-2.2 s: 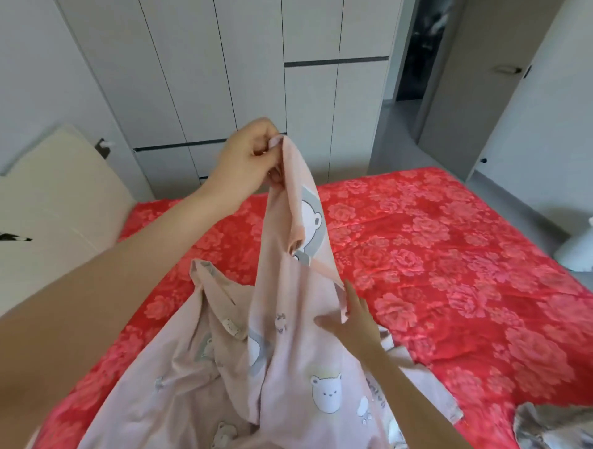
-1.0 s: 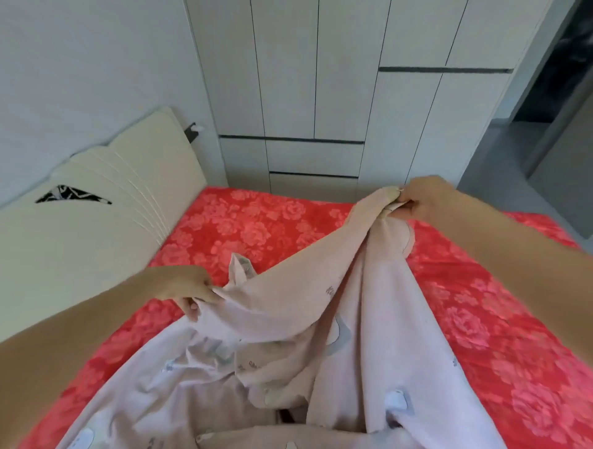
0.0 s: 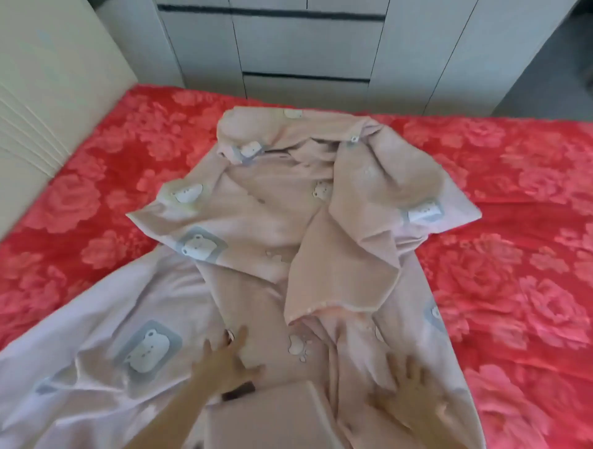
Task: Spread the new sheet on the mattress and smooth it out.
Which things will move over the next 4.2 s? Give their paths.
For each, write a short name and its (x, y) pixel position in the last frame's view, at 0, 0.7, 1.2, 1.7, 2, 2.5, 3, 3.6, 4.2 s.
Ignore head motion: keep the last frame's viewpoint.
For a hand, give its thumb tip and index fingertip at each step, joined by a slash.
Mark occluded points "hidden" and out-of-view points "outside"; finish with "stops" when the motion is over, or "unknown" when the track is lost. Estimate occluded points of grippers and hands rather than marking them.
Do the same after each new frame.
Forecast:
pink bear-print bed sheet: (278, 287) (281, 324) (273, 337) (294, 392) (284, 411) outside hidden hidden hidden
left hand: (274, 363)/(246, 327) (286, 349)/(261, 323) (283, 348)/(264, 322) (279, 351)/(257, 323) outside outside unknown
right hand: (365, 378)/(392, 338) (364, 386)/(391, 349) (367, 385)/(392, 345) outside outside outside unknown

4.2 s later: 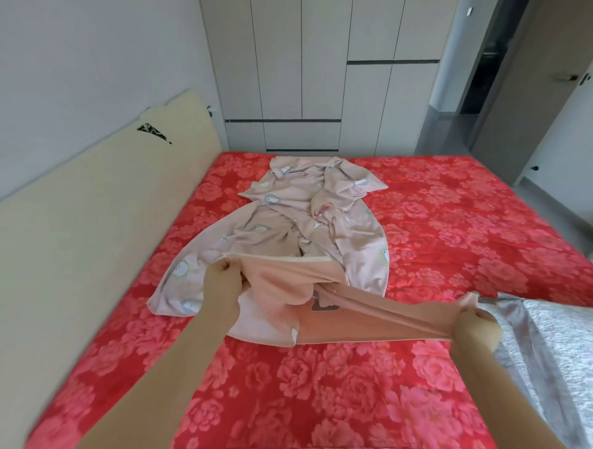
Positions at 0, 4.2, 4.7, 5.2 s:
pink bear-print bed sheet: (287, 245) hidden (193, 302) (257, 283)

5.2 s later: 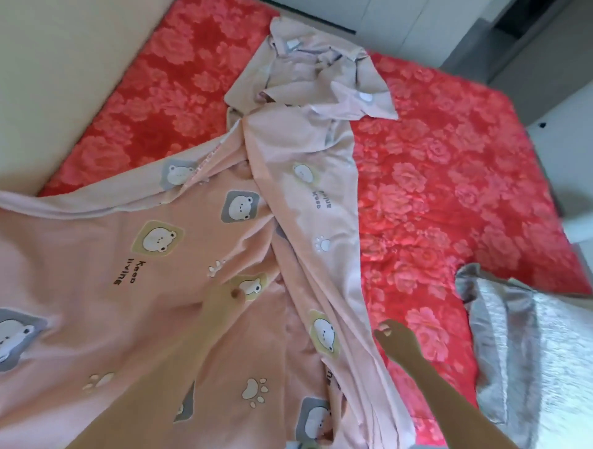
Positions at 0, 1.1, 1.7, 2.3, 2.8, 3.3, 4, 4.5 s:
pink bear-print bed sheet: (259, 241) (356, 288) (524, 366) outside (592, 417) (587, 419) (302, 223) (302, 223)
left hand: (248, 292)/(247, 298) (451, 387)/(444, 383) outside outside outside outside outside outside
right hand: (374, 332)/(377, 330) (456, 362)/(465, 366) outside outside outside outside outside outside

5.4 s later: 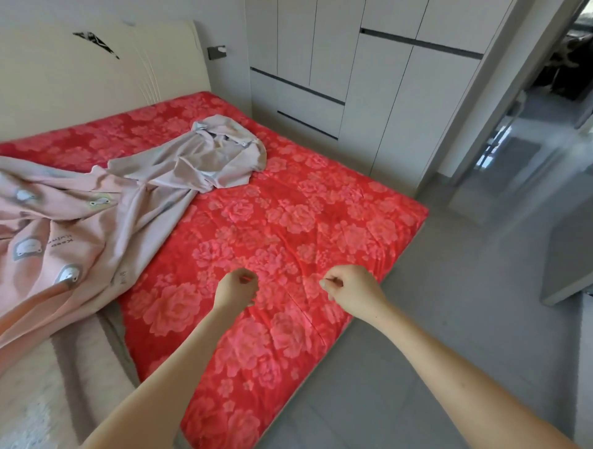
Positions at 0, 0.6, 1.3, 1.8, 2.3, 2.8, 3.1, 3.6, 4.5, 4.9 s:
pink bear-print bed sheet: (102, 208) (102, 208) (102, 208) (102, 208) (102, 208) (102, 208) (102, 208) (206, 146) (194, 125) (194, 137)
left hand: (250, 282)/(258, 280) (342, 198)/(346, 198) (387, 137)/(388, 139) (383, 130)/(384, 130) (333, 116)/(335, 114) (290, 114)/(290, 114) (278, 126)/(279, 133) (259, 152)/(260, 156) (234, 127)/(231, 127) (221, 142)/(218, 140)
right hand: (321, 279)/(326, 292) (419, 179)/(424, 185) (427, 133)/(430, 135) (400, 118)/(404, 118) (347, 96)/(350, 97) (297, 85)/(300, 86) (274, 91)/(277, 92) (254, 114)/(257, 113) (226, 115)/(222, 119) (222, 133)/(214, 138)

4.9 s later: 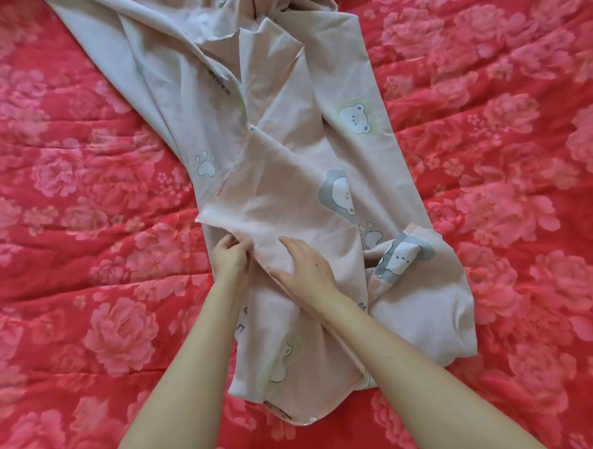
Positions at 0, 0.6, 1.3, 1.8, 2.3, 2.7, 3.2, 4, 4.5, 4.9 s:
pink bear-print bed sheet: (278, 167) (277, 135) hidden hidden hidden hidden hidden hidden outside outside
left hand: (252, 244)/(252, 236) (315, 231)/(313, 236) outside unknown
right hand: (274, 264)/(280, 234) (316, 241)/(310, 257) outside unknown

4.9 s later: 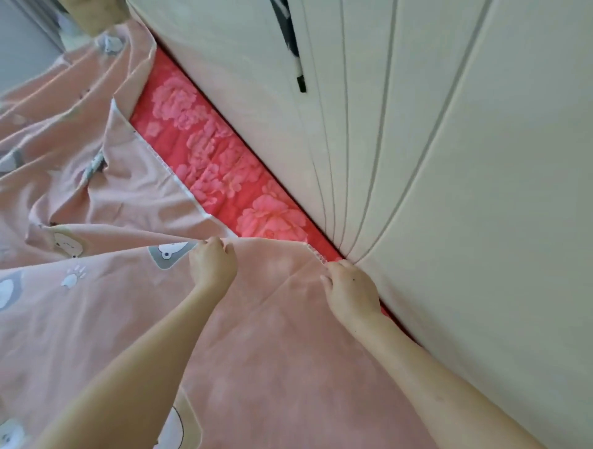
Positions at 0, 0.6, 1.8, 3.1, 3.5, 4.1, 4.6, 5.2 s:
pink bear-print bed sheet: (158, 287) (164, 276) (203, 276) (273, 357) (258, 394) outside outside outside
left hand: (222, 245)/(218, 253) (206, 228)/(208, 232) (287, 301)/(291, 292) outside outside outside outside outside
right hand: (323, 271)/(325, 264) (308, 261)/(306, 252) (353, 374)/(339, 359) outside outside outside outside outside

